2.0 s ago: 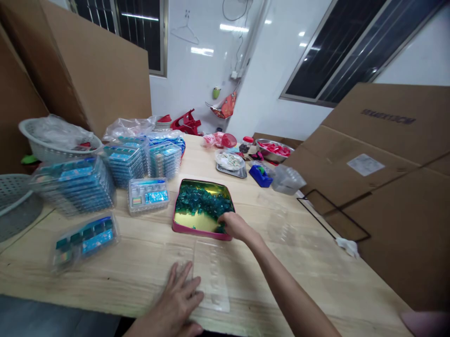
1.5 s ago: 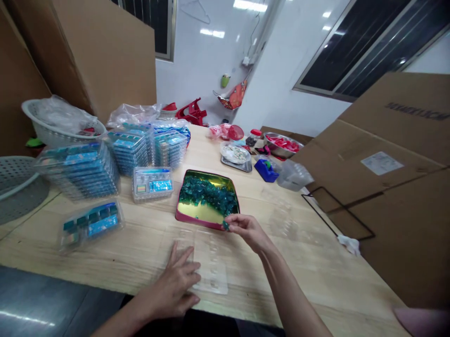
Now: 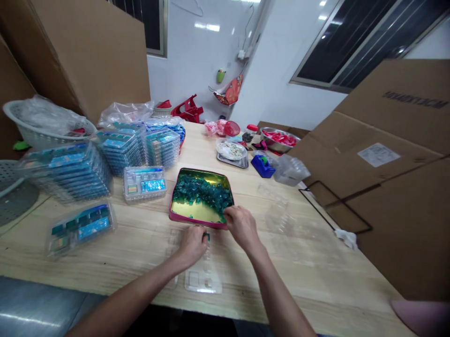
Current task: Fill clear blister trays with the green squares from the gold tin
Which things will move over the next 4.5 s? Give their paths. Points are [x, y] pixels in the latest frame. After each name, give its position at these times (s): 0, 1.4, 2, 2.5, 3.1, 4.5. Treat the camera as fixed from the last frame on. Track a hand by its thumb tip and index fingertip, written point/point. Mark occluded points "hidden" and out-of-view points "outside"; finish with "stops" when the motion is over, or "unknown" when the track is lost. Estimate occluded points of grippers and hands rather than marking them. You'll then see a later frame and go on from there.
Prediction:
green square: [226, 216] [172, 228] [173, 232] [169, 231] stops
green square: hidden hidden hidden [178, 221] [171, 238] hidden
left hand: [205, 236]/[208, 240] [170, 232]/[173, 231] [171, 227]/[173, 233] [176, 228]/[179, 221] [167, 243]/[170, 242] [170, 245]/[170, 240]
right hand: [225, 218]/[221, 219] [174, 231]/[174, 234] [194, 203]/[189, 199] [179, 224]/[180, 219] [170, 235]/[172, 242] [172, 246]/[168, 246]

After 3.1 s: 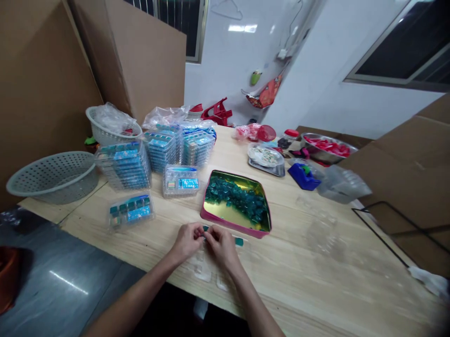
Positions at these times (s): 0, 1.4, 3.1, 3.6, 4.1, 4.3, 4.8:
green square: hidden hidden hidden hidden [237, 225] [238, 230] [218, 240]
left hand: [201, 239]/[204, 238] [209, 240]/[207, 236] [202, 181]/[200, 163] [200, 162]/[193, 149] [151, 159]/[146, 149] [152, 158]/[145, 145] [218, 247]/[219, 246]
right hand: [205, 232]/[206, 239] [211, 241]/[206, 241] [228, 202]/[224, 202] unknown

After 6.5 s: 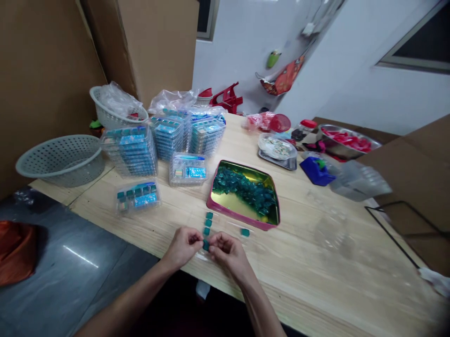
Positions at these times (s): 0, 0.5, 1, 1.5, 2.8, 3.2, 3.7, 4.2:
green square: hidden hidden hidden [219, 208] [206, 238] [203, 248] [201, 249] hidden
left hand: [202, 243]/[205, 245] [201, 239]/[208, 240] [203, 240]/[209, 240] [213, 222]/[218, 222] [204, 241]/[204, 241] [195, 244]/[200, 247] [195, 247]/[203, 253] [201, 278]/[206, 253]
right hand: [207, 248]/[210, 245] [212, 240]/[206, 245] [229, 188]/[222, 184] [222, 210]/[220, 207] [207, 243]/[209, 234] [204, 252]/[206, 251] [207, 249]/[199, 253] [213, 246]/[204, 242]

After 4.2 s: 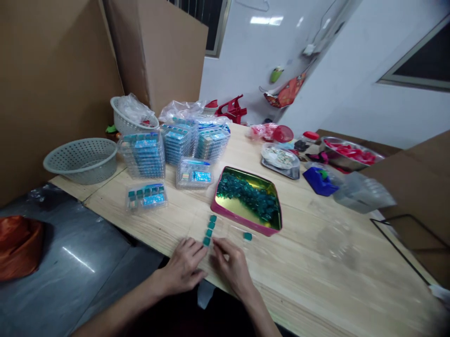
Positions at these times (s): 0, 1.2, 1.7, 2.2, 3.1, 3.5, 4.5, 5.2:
clear blister tray: [203, 234] [197, 167] [193, 163] [146, 193] [151, 193] stops
green square: [213, 218] [208, 166] [206, 161] [160, 186] hidden hidden hidden hidden
green square: [212, 226] [202, 166] [200, 161] [153, 188] hidden hidden hidden hidden
green square: [209, 233] [197, 165] [195, 162] [147, 190] hidden hidden hidden hidden
green square: [207, 242] [191, 163] [186, 161] [137, 190] hidden hidden hidden hidden
blister pack of blue stationery: [195, 172] [197, 174] [195, 170] [149, 198] stops
left hand: [205, 274]/[210, 250] [183, 163]/[182, 162] [178, 161]/[179, 163] [126, 191]/[126, 193] [250, 286]/[266, 268] [228, 279]/[243, 263] [243, 242]/[237, 236] [241, 237]/[236, 233]
right hand: [217, 244]/[208, 240] [210, 164]/[213, 167] [207, 156]/[210, 160] [163, 184]/[163, 184] [321, 260]/[315, 257] [271, 212]/[267, 212] [242, 241]/[242, 236] [242, 236]/[244, 232]

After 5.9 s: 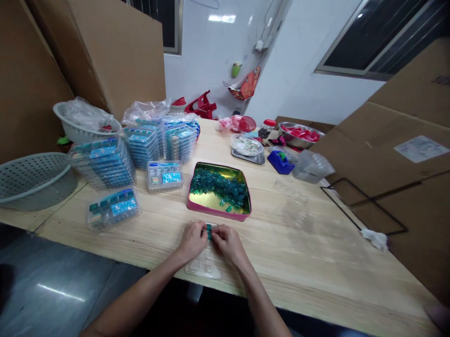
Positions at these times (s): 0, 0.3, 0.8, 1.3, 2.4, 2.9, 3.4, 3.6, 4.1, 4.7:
green square: hidden [200, 232] [210, 232] [212, 241] stops
green square: hidden hidden hidden hidden hidden [209, 224] [210, 243] [210, 250] [210, 254] [210, 255]
left hand: [208, 232]/[209, 234] [194, 210]/[205, 224] [209, 236]/[209, 232] [210, 242]/[209, 243] [203, 239]/[206, 243] [204, 216]/[212, 220] [211, 244]/[206, 243] [207, 250]/[208, 252] [206, 232]/[208, 241] [213, 244]/[213, 242]
right hand: [211, 233]/[210, 236] [209, 234]/[205, 233] [209, 236]/[212, 234] [215, 241]/[217, 238] [230, 206]/[221, 199] [210, 230]/[207, 220] [211, 239]/[214, 239] [211, 249]/[215, 253] [214, 248]/[214, 254] [209, 248]/[211, 245]

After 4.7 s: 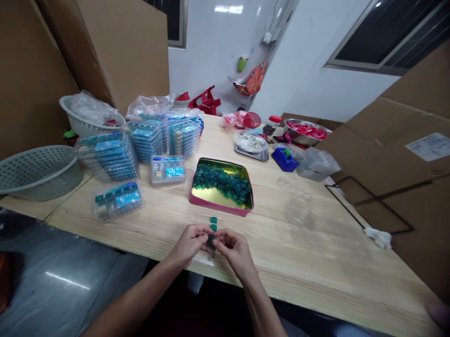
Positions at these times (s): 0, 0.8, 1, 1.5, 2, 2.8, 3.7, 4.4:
clear blister tray: [207, 242] [207, 242] [207, 242] [201, 245] [174, 243] [166, 166] [111, 200] hidden
green square: [214, 220] [214, 220] [214, 220] [214, 220] [197, 232] [179, 162] [126, 187] hidden
green square: [213, 227] [213, 227] [213, 227] [213, 227] [188, 232] [174, 163] [119, 190] hidden
green square: [211, 236] [211, 236] [211, 236] [211, 236] [180, 235] [168, 163] [112, 192] hidden
green square: [211, 246] [210, 247] [210, 247] [210, 247] [170, 239] [162, 163] [101, 195] hidden
green square: [211, 239] [214, 256] [212, 255] hidden hidden hidden hidden hidden
blister pack of blue stationery: [168, 169] [168, 169] [168, 169] [168, 169] [168, 169] [169, 171] [116, 203] hidden
left hand: [215, 235]/[215, 234] [211, 257]/[214, 264] [211, 259]/[214, 261] [208, 277]/[212, 262] [163, 243]/[172, 233] [153, 166]/[154, 165] [89, 199]/[84, 194] [206, 234]/[206, 230]
right hand: [211, 240]/[212, 237] [217, 256]/[214, 260] [218, 253]/[215, 260] [214, 230]/[208, 231] [206, 231]/[197, 222] [183, 161]/[183, 164] [134, 184]/[137, 187] [278, 245]/[274, 235]

